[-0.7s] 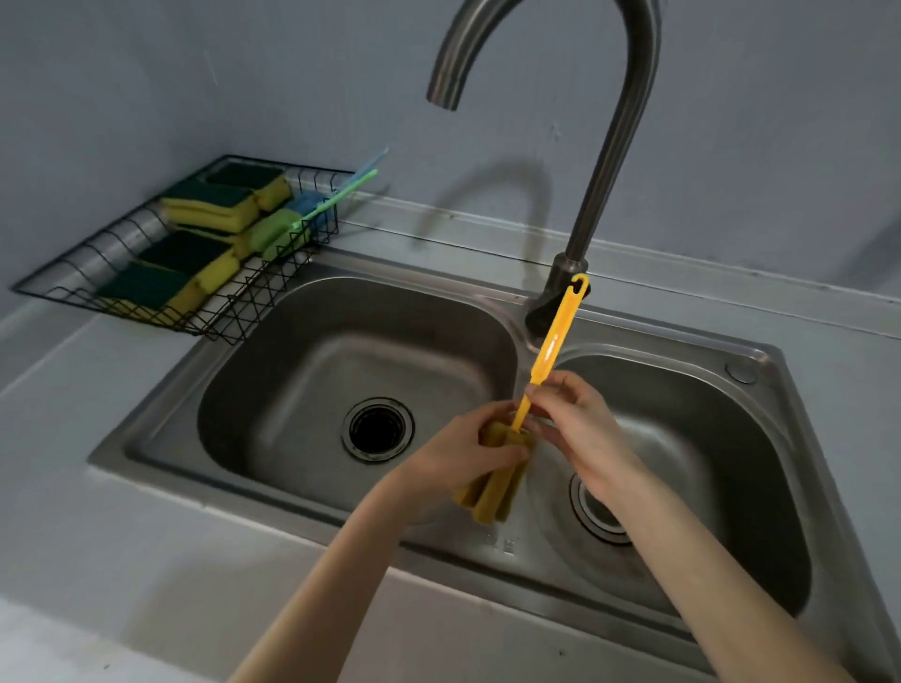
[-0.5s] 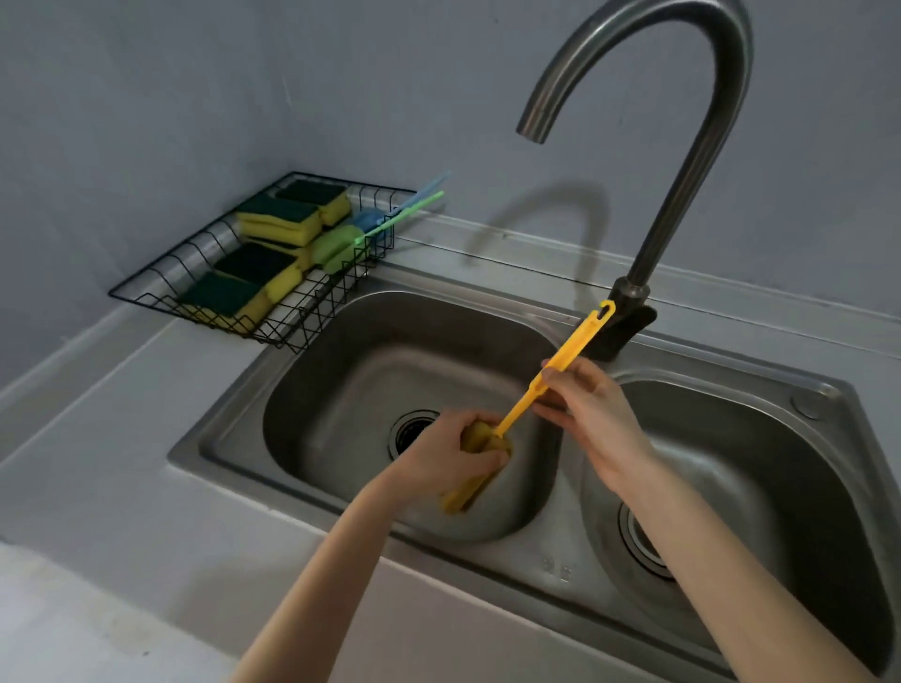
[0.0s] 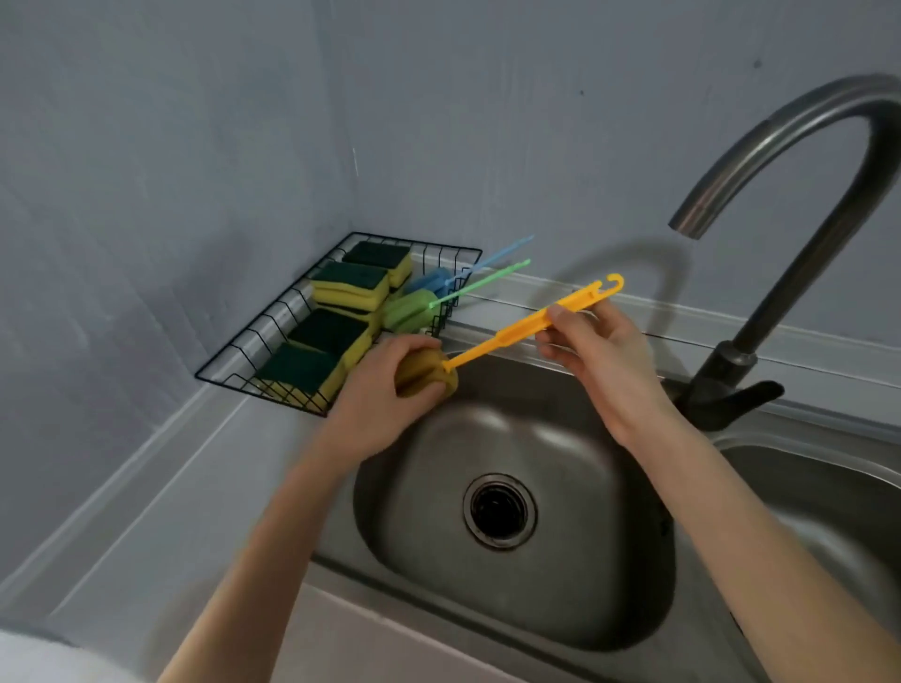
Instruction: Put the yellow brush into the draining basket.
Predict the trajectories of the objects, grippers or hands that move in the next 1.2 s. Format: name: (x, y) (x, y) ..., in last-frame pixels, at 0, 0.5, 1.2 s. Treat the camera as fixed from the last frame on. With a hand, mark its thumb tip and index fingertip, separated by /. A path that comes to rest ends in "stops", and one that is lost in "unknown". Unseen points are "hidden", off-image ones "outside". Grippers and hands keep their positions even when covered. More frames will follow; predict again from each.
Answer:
yellow sponge bottle brush: (493, 344) (448, 313) (453, 314)
left hand: (445, 379)/(444, 335) (405, 331)/(408, 302) (417, 320)/(416, 289)
right hand: (550, 305)/(554, 308) (480, 295)/(479, 297) (495, 297)/(494, 294)

